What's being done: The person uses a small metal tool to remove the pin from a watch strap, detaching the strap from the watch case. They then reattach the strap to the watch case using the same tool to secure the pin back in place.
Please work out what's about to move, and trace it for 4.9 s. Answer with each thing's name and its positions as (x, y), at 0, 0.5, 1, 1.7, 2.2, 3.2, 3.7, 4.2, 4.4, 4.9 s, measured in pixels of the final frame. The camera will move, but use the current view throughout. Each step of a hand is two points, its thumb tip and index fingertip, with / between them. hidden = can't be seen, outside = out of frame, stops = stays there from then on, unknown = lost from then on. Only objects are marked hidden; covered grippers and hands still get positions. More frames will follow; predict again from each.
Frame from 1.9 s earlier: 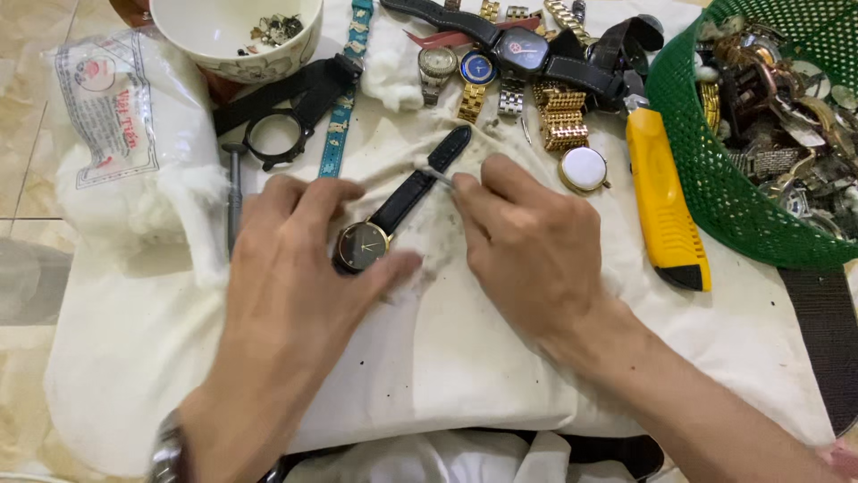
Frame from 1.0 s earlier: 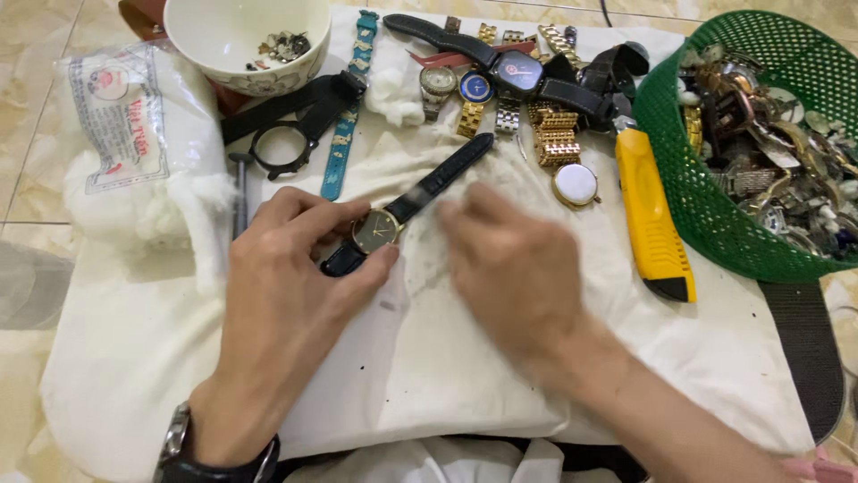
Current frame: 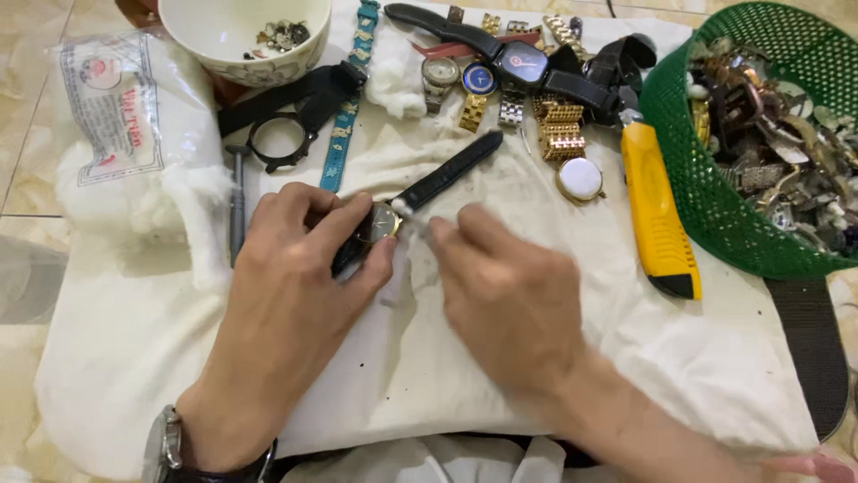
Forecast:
gold-rimmed watch with black leather strap: (381, 221) (382, 218) (385, 218) (384, 232) (379, 230) (418, 199) stops
metal tweezers with cotton tip: (424, 225) (430, 221) (478, 180) (453, 195) (488, 168) (472, 196) (472, 190) (492, 204) (493, 196) (474, 187)
left hand: (385, 236)/(371, 198) (389, 236)/(372, 198) (389, 237)/(372, 199) (405, 234)/(382, 204) (398, 235)/(366, 202) (436, 179)/(442, 172) (432, 186)/(434, 140) (429, 176)/(433, 133) stops
right hand: (443, 236)/(435, 239) (459, 233)/(441, 227) (487, 182)/(495, 206) (472, 216)/(456, 200) (489, 189)/(479, 185) (479, 207)/(474, 186) (479, 198)/(471, 187) (487, 205)/(479, 189) (488, 199)/(483, 182) (478, 193)/(473, 190)

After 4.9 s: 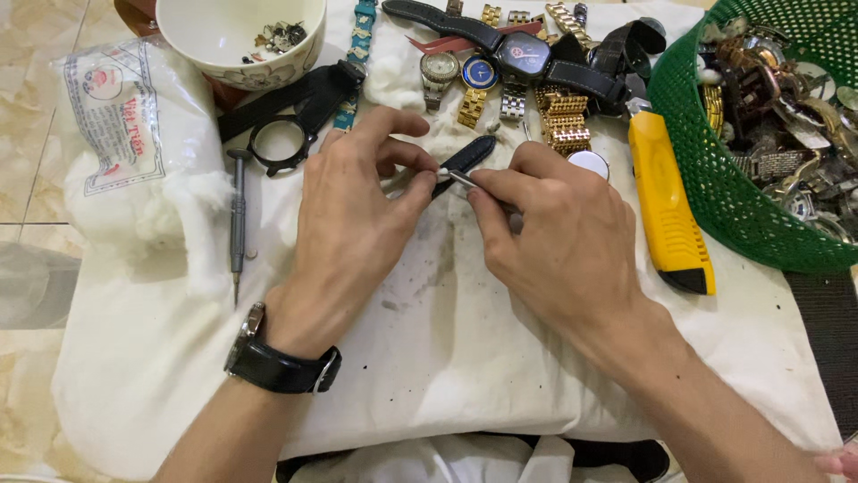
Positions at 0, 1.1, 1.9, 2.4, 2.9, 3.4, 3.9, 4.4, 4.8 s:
gold-rimmed watch with black leather strap: (398, 197) (365, 238) (360, 236) (362, 234) (365, 236) (394, 237) (382, 170) (388, 183) (392, 202)
metal tweezers with cotton tip: (472, 185) (435, 196) (458, 190) (460, 193) (482, 180) (516, 166) (455, 250) (477, 205) (499, 193)
left hand: (426, 174)/(428, 136) (401, 245)/(354, 178) (394, 227)/(361, 180) (394, 226)/(361, 179) (396, 224)/(368, 184) (426, 240)/(431, 232) (350, 139)/(327, 132) (331, 182)/(250, 159) (426, 217)/(402, 155)
right hand: (476, 191)/(472, 188) (451, 202)/(443, 207) (465, 203)/(459, 199) (489, 201)/(476, 213) (499, 191)/(484, 193) (524, 175)/(519, 158) (451, 255)/(435, 240) (491, 215)/(485, 214) (499, 190)/(499, 195)

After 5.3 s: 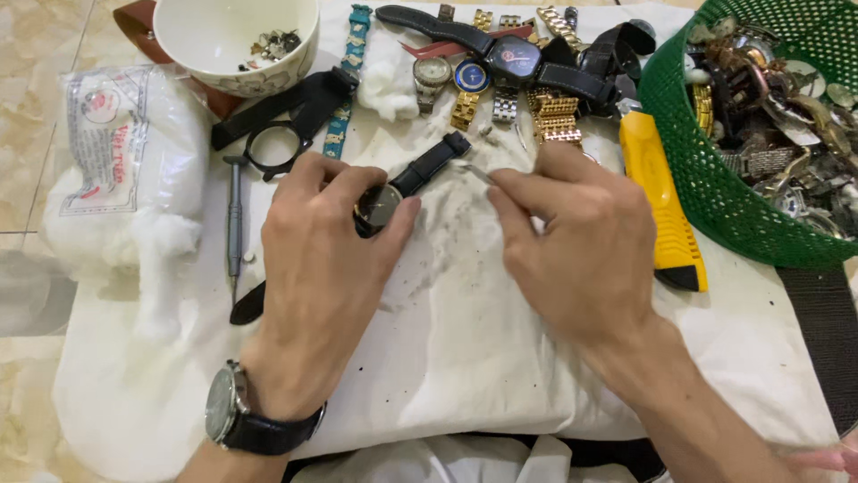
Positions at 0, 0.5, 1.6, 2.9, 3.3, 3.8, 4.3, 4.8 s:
metal tweezers with cotton tip: (483, 176) (423, 201) (450, 185) (428, 185) (438, 179) (444, 175) (434, 174) (415, 188)
left hand: (410, 200)/(381, 178) (397, 224)/(355, 172) (399, 222)/(346, 177) (395, 220)/(346, 178) (393, 220)/(346, 175) (406, 207)/(376, 140) (407, 204)/(373, 147) (405, 201)/(367, 147)
right hand: (490, 186)/(488, 176) (427, 203)/(428, 210) (464, 194)/(458, 186) (428, 197)/(429, 197) (436, 186)/(442, 200) (460, 186)/(451, 186) (451, 182)/(454, 197) (426, 203)/(442, 220)

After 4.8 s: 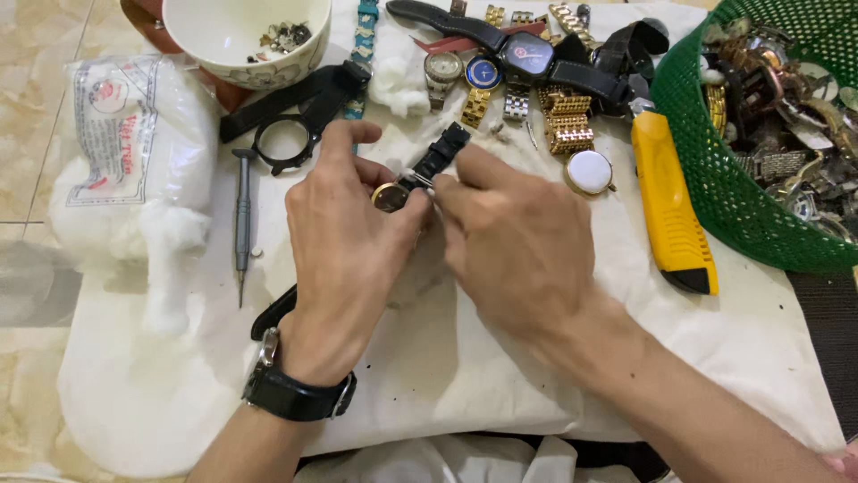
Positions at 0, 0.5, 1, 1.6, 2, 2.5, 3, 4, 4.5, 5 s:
metal tweezers with cotton tip: (428, 184) (430, 188) (450, 185) (473, 149) (467, 170) (476, 158) (485, 146) (485, 150) (484, 151) (430, 191)
left hand: (417, 197)/(380, 141) (423, 196)/(381, 146) (414, 202)/(392, 142) (421, 194)/(401, 143) (424, 194)/(402, 147) (434, 182)/(429, 163) (433, 183)/(427, 160) (427, 183)/(422, 159) (424, 210)/(403, 163) (431, 210)/(371, 150)
right hand: (439, 200)/(454, 217) (452, 201)/(448, 205) (461, 193)/(458, 194) (473, 155)/(480, 161) (478, 178)/(474, 174) (483, 162)/(481, 165) (496, 151)/(488, 142) (490, 158)/(488, 150) (485, 153)/(490, 162) (449, 205)/(436, 193)

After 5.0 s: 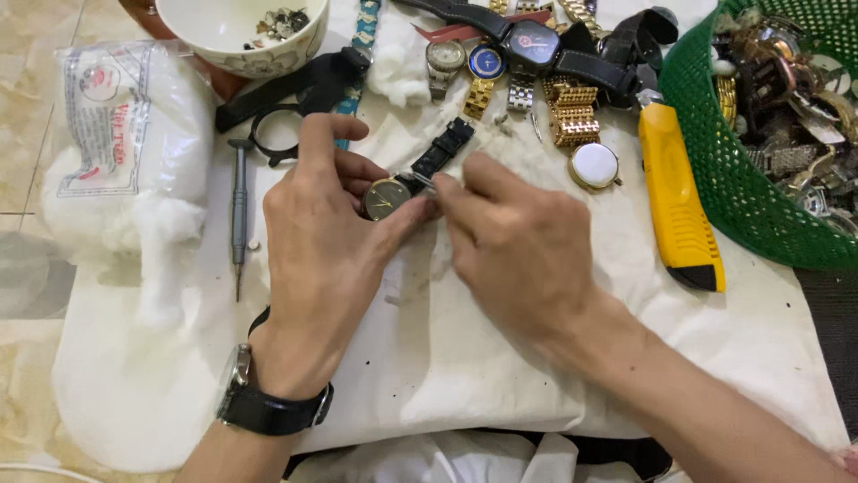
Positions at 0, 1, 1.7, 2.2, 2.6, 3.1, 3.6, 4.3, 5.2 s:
gold-rimmed watch with black leather strap: (386, 200) (398, 201) (372, 174) (377, 181) (377, 178) (378, 181) (379, 182) (375, 179) (378, 165)
metal tweezers with cotton tip: (429, 184) (479, 152) (433, 162) (450, 137) (419, 160) (440, 149) (453, 142) (431, 173) (431, 168)
left hand: (430, 204)/(368, 142) (426, 229)/(397, 153) (404, 200)/(377, 163) (411, 207)/(375, 179) (411, 202)/(379, 173) (409, 201)/(382, 184) (410, 200)/(379, 188) (406, 191)/(376, 190) (408, 164)/(407, 150)
right hand: (449, 199)/(436, 186) (485, 157)/(483, 154) (442, 163)/(439, 173) (456, 143)/(458, 153) (435, 172)/(433, 180) (446, 156)/(442, 168) (460, 146)/(467, 161) (440, 179)/(440, 181) (442, 173)/(441, 178)

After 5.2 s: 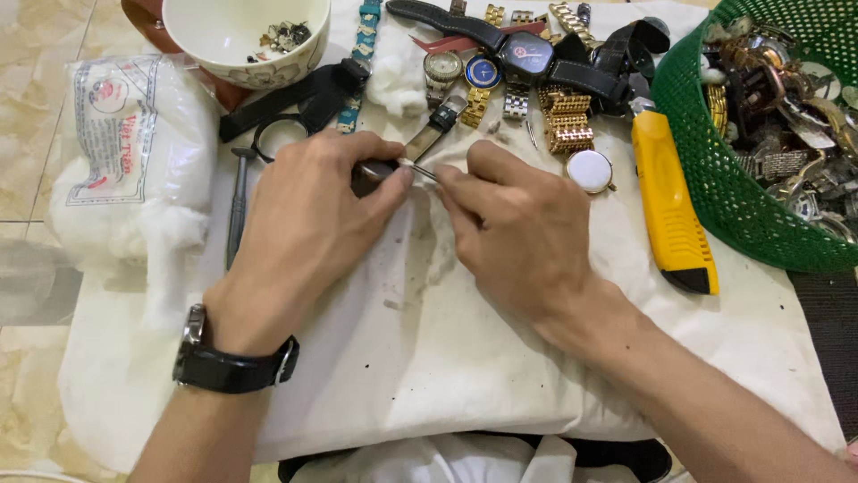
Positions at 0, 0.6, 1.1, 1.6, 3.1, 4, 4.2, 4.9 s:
metal tweezers with cotton tip: (429, 174) (448, 154) (443, 140) (438, 154) (436, 159) (435, 162) (452, 149) (444, 155)
left hand: (406, 170)/(405, 157) (409, 166)/(407, 164) (415, 178)/(403, 157) (413, 163)/(403, 169) (412, 165)/(405, 167) (415, 166)/(406, 163) (415, 168)/(390, 154) (407, 177)/(375, 167)
right hand: (439, 179)/(438, 184) (455, 159)/(455, 168) (454, 151)/(459, 162) (450, 163)/(450, 167) (463, 183)/(462, 192) (451, 178)/(448, 180) (472, 172)/(461, 148) (432, 174)/(446, 169)

